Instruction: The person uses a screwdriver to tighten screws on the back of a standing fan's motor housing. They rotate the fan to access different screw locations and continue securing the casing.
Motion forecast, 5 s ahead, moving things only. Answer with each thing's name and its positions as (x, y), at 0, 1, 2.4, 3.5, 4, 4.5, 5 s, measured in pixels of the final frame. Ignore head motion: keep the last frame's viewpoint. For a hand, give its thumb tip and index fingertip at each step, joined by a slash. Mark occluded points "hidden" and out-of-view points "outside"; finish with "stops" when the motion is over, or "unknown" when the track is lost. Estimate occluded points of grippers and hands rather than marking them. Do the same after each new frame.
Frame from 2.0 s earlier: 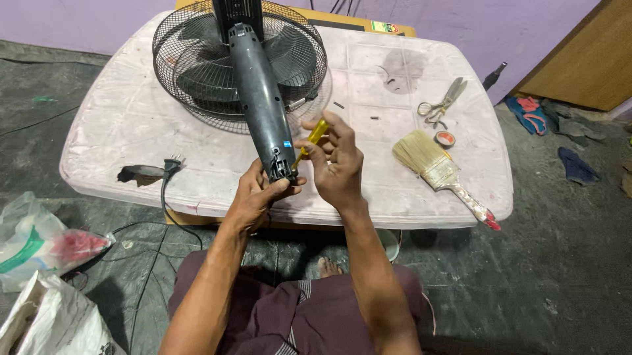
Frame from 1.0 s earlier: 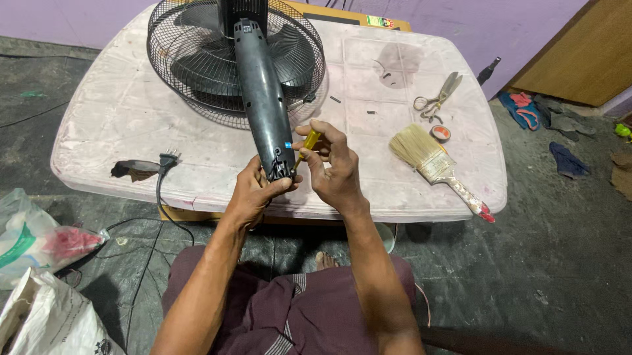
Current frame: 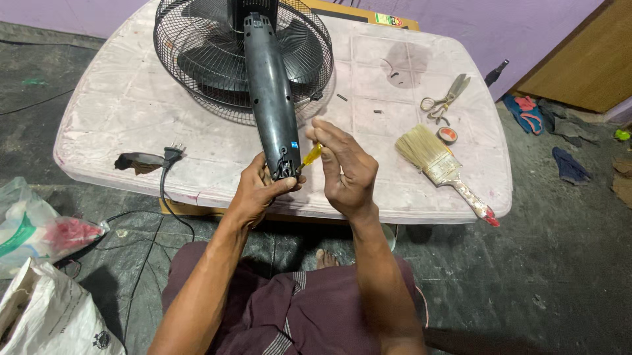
right hand: (315, 148)/(316, 129) (305, 154)/(300, 136) (299, 159)/(298, 142) (294, 159)/(298, 144) (295, 157)/(302, 143) (294, 157)/(300, 144) (292, 158)/(296, 145)

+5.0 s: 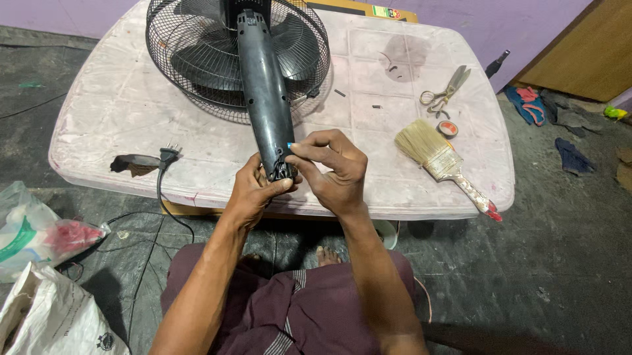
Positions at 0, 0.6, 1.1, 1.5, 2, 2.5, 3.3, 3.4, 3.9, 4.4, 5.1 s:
yellow screwdriver: (297, 162) (298, 161) (299, 156) (298, 162) (301, 158) (301, 157) (298, 157) (299, 156) (298, 162) (299, 151) (321, 151)
left hand: (290, 182)/(282, 152) (290, 182)/(281, 153) (290, 182)/(282, 153) (289, 181)/(281, 153) (290, 182)/(282, 154) (289, 181)/(282, 154) (289, 181)/(282, 154) (289, 181)/(281, 153) (290, 180)/(283, 152) (290, 179)/(280, 151) (279, 189)/(283, 152)
right hand: (290, 159)/(293, 146) (290, 159)/(299, 146) (290, 163)/(299, 146) (294, 167)/(291, 146) (290, 166)/(295, 145) (292, 164)/(298, 147) (290, 162)/(293, 145) (289, 161)/(295, 144) (293, 167)/(290, 149) (293, 155)/(299, 137) (331, 147)/(339, 123)

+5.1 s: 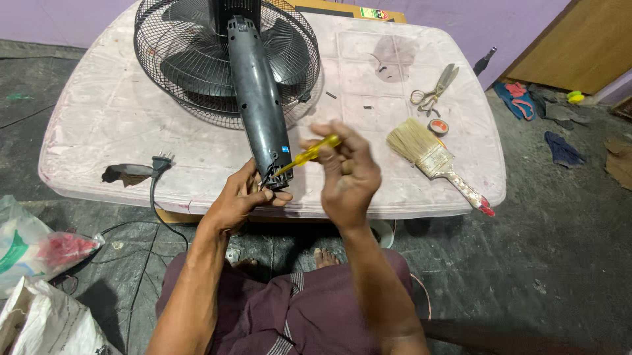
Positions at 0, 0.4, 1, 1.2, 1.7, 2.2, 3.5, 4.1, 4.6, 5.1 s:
yellow screwdriver: (310, 154) (279, 168) (277, 165) (277, 164) (274, 167) (271, 171) (270, 172) (269, 169) (270, 165) (268, 170)
right hand: (319, 149)/(327, 125) (276, 166)/(277, 145) (278, 161)/(276, 142) (277, 160)/(278, 140) (269, 165)/(269, 141) (271, 169)/(265, 153) (268, 171)/(262, 154) (266, 174)/(261, 160) (270, 173)/(261, 162) (263, 174)/(259, 161)

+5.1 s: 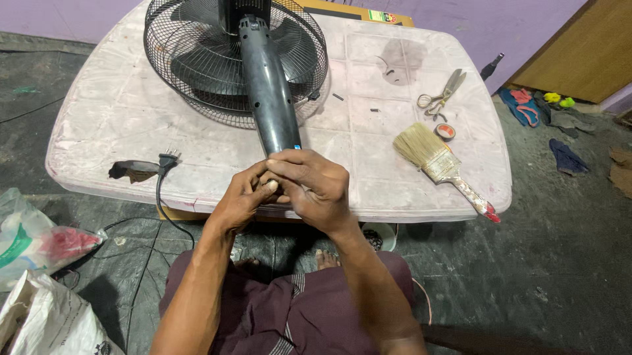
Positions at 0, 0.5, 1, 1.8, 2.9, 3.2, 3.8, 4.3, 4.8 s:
yellow screwdriver: (279, 171) (279, 172) (279, 171) (280, 171) (279, 171) (280, 167) (280, 166) (282, 166) (350, 142)
right hand: (274, 174)/(271, 161) (277, 172)/(271, 156) (275, 174)/(272, 161) (271, 176)/(270, 163) (273, 177)/(269, 157) (273, 174)/(273, 154) (271, 174)/(274, 152) (271, 173)/(277, 151) (378, 136)/(382, 118)

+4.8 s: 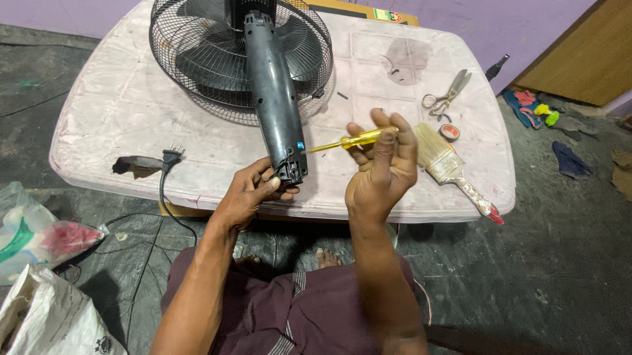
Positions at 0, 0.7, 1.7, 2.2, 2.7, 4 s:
yellow screwdriver: (355, 140) (356, 158) (328, 189) (333, 188) (342, 183) (342, 197)
left hand: (280, 181)/(285, 157) (286, 188)/(290, 161) (265, 175)/(263, 167) (266, 175)/(264, 177) (274, 178)/(271, 173) (283, 171)/(290, 167)
right hand: (383, 135)/(388, 117) (370, 125)/(367, 113) (292, 191)/(297, 173) (297, 188)/(304, 171) (308, 165)/(318, 151) (309, 179)/(309, 176)

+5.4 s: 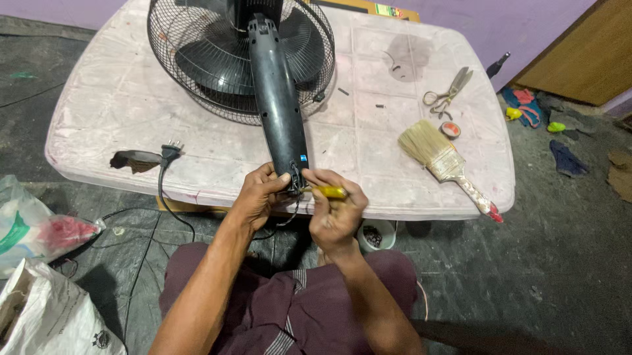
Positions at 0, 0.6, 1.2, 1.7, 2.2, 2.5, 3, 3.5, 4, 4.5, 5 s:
black electric fan: (265, 73) (259, 73) (260, 75) (274, 76) (260, 76) (256, 67) (260, 72) (254, 78) stops
yellow screwdriver: (325, 191) (322, 189) (301, 192) (312, 191) (314, 190) (300, 187) (303, 193) (296, 189) (297, 196) (293, 188) (292, 187)
left hand: (287, 176)/(288, 168) (296, 200)/(286, 162) (292, 201)/(287, 165) (296, 202)/(293, 164) (279, 194)/(280, 173) (283, 196)/(280, 169) (287, 203)/(287, 167) stops
right hand: (316, 189)/(340, 177) (313, 189)/(333, 178) (301, 200)/(300, 189) (303, 196)/(312, 180) (294, 198)/(303, 176) (300, 192)/(301, 177) (291, 195)/(295, 174) (295, 191)/(292, 174) (303, 205)/(283, 192) (296, 189)/(288, 171) (293, 188)/(288, 171)

